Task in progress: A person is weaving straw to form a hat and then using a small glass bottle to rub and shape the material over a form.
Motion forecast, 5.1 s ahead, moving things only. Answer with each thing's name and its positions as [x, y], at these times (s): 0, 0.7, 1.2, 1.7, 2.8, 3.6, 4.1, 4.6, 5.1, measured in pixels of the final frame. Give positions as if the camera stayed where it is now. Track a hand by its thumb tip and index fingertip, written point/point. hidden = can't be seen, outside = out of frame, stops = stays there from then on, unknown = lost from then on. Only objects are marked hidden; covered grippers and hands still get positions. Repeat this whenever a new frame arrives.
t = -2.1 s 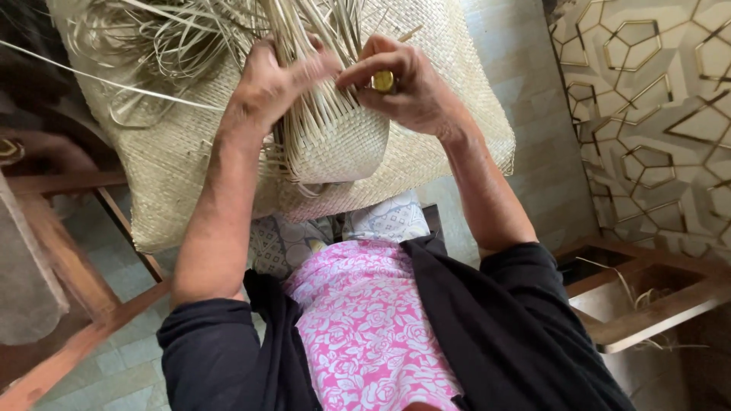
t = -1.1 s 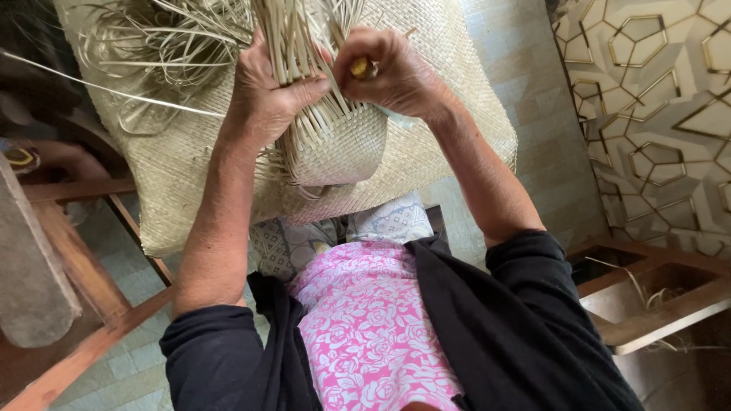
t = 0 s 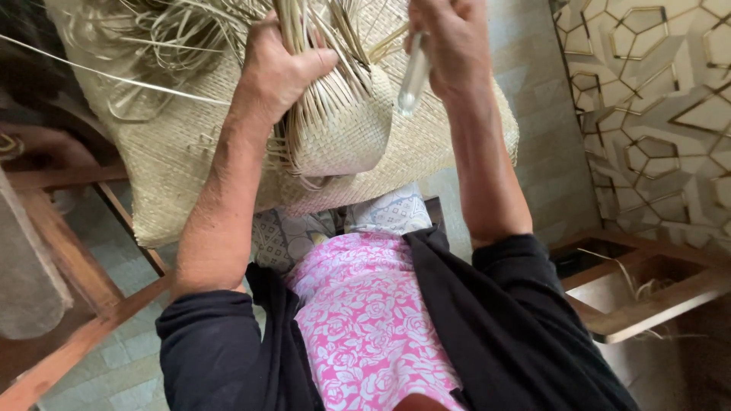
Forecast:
partly woven straw hat on a form: [338, 119] [338, 121] [337, 121] [336, 122] [339, 121] [327, 124] [322, 124] [318, 123] [336, 119]
small glass bottle with gold cap: [413, 73] [399, 160] [385, 132] [388, 128] [382, 176] [351, 125] [341, 117] [341, 120] [367, 139]
left hand: [334, 57]/[319, 51] [314, 52]/[313, 56] [312, 55]/[303, 63] [313, 55]/[311, 58] [316, 52]/[302, 54] [313, 47]/[304, 58] [316, 50]/[308, 59] [313, 54]/[305, 62] [316, 45]/[311, 58]
right hand: outside/[399, 22] [396, 163]/[394, 141] [395, 114]/[386, 96] [403, 106]/[384, 100] [388, 175]/[381, 144] [372, 120]/[348, 111] [353, 114]/[341, 106] [356, 114]/[334, 110] [384, 131]/[360, 125]

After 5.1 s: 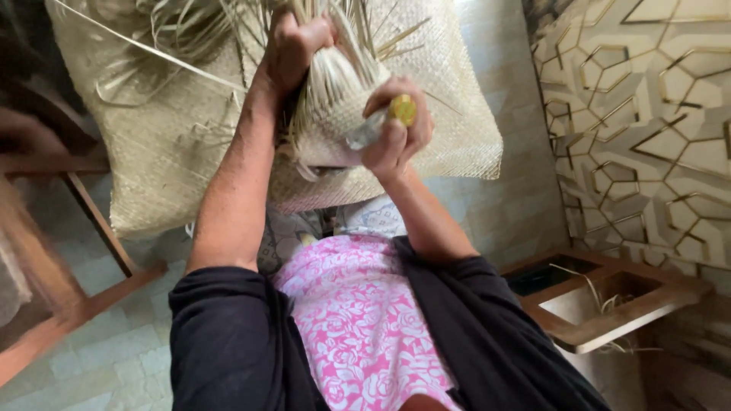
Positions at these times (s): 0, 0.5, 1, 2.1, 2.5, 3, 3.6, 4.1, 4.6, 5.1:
small glass bottle with gold cap: [378, 126] [377, 91] [384, 76] [415, 122] [418, 116] [415, 106] [403, 61] [404, 60] [403, 63] [412, 95]
left hand: [327, 38]/[321, 50] [322, 46]/[323, 53] [323, 45]/[321, 54] [321, 45]/[327, 47] [323, 42]/[326, 44] [320, 45]/[325, 48] [321, 44]/[324, 44] [323, 41]/[320, 35] [320, 45]/[322, 45] [320, 44]/[323, 44]
right hand: [396, 118]/[372, 112] [378, 98]/[375, 77] [381, 77]/[377, 62] [437, 106]/[409, 98] [440, 89]/[415, 90] [436, 75]/[419, 74] [430, 24]/[406, 41] [433, 19]/[411, 40] [429, 28]/[409, 42] [433, 57]/[411, 63]

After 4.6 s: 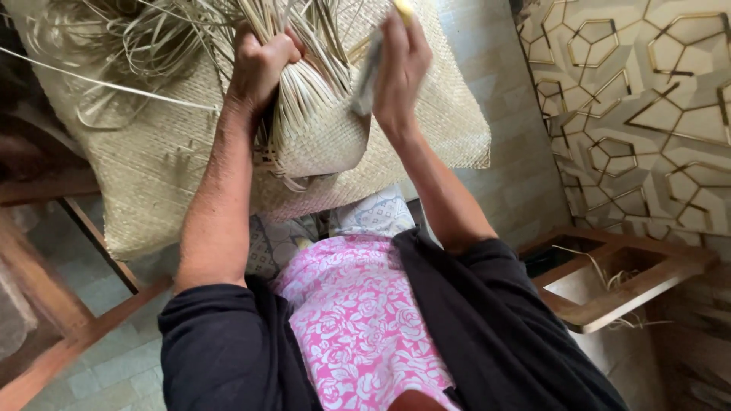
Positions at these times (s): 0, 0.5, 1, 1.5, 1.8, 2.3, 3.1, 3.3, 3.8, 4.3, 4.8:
small glass bottle with gold cap: [373, 66] [385, 98] [382, 114] [387, 114] [369, 66] [379, 85] [370, 78] [375, 88] [363, 109] [356, 115] [344, 144]
right hand: [394, 30]/[378, 44] [401, 59]/[382, 65] [399, 75]/[379, 82] [406, 77]/[384, 82] [395, 30]/[374, 37] [399, 52]/[380, 64] [386, 46]/[363, 50] [397, 63]/[379, 65] [385, 88]/[360, 84] [368, 81]/[360, 88] [361, 142]/[345, 124]

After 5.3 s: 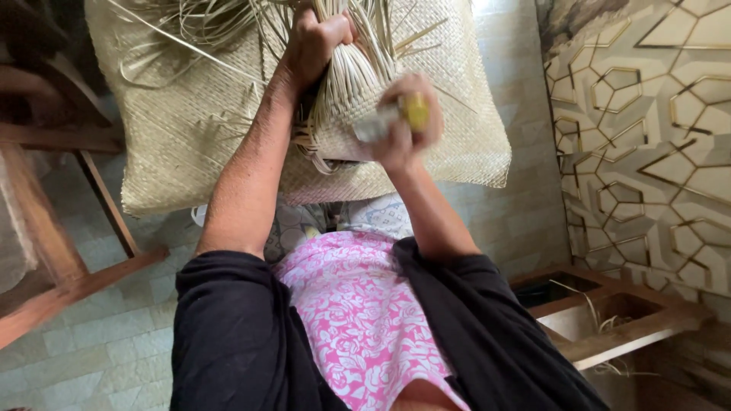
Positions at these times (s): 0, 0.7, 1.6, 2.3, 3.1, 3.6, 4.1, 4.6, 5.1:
small glass bottle with gold cap: [384, 121] [385, 152] [405, 152] [395, 97] [416, 139] [426, 123] [423, 117] [426, 95] [426, 70]
right hand: [404, 113]/[390, 103] [394, 147]/[381, 129] [419, 149]/[404, 128] [418, 69]/[400, 71] [436, 129]/[416, 118] [449, 101]/[427, 90] [442, 96]/[424, 84] [452, 62]/[431, 66] [452, 34]/[432, 42]

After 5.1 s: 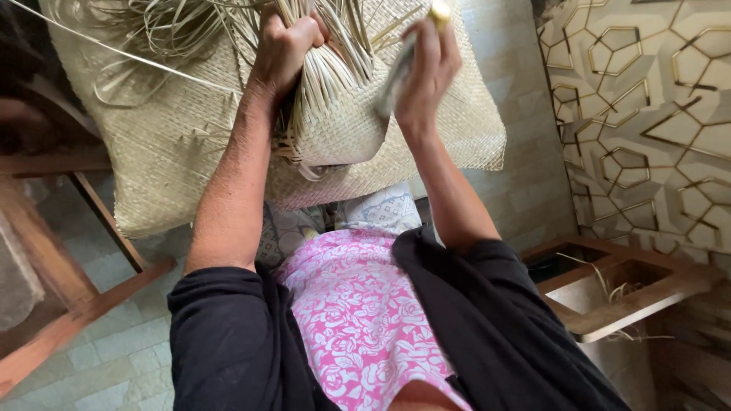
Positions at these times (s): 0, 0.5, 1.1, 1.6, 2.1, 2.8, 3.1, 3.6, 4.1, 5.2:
small glass bottle with gold cap: [402, 69] [394, 68] [372, 56] [365, 62] [354, 74] [417, 107] [390, 157] [396, 143] [427, 145] [383, 148]
left hand: [313, 36]/[317, 41] [316, 39]/[317, 37] [315, 34]/[315, 46] [313, 32]/[323, 46] [314, 28]/[321, 44] [300, 22]/outside [247, 138]/[246, 45] [261, 123]/[284, 83] [287, 147]/[259, 96] [306, 28]/[291, 45]
right hand: [425, 29]/[405, 37] [413, 32]/[393, 36] [400, 15]/[377, 28] [375, 45]/[370, 30] [373, 49]/[353, 46] [448, 62]/[409, 81] [406, 116]/[389, 124] [410, 103]/[400, 126] [449, 113]/[440, 132] [398, 136]/[385, 132]

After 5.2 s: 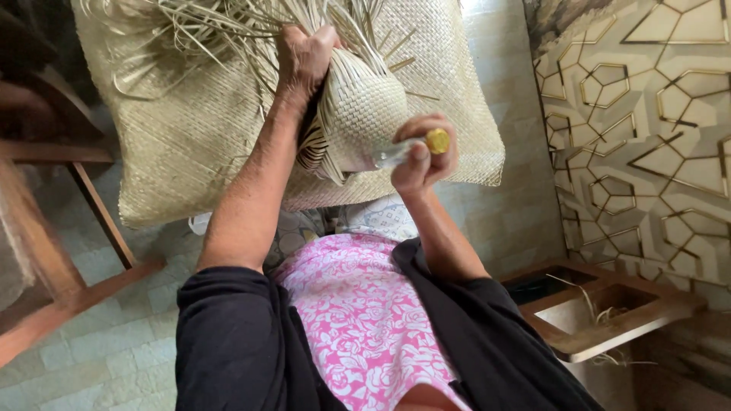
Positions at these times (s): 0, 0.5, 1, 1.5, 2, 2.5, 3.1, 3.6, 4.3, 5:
small glass bottle with gold cap: [404, 151] [391, 167] [379, 163] [369, 167] [382, 170] [390, 164] [385, 152] [399, 159] [379, 94] [387, 92]
left hand: [332, 40]/[317, 53] [335, 39]/[327, 53] [335, 34]/[328, 44] [329, 32]/[319, 47] [343, 47]/[331, 57] [338, 41]/[331, 56] [338, 42]/[331, 61] [344, 49]/[338, 58] stops
right hand: [421, 140]/[406, 136] [405, 165]/[399, 144] [387, 155]/[385, 148] [378, 157]/[373, 149] [390, 164]/[386, 153] [407, 156]/[394, 149] [402, 135]/[392, 128] [408, 156]/[404, 137] [398, 72]/[380, 55] [402, 73]/[394, 77]

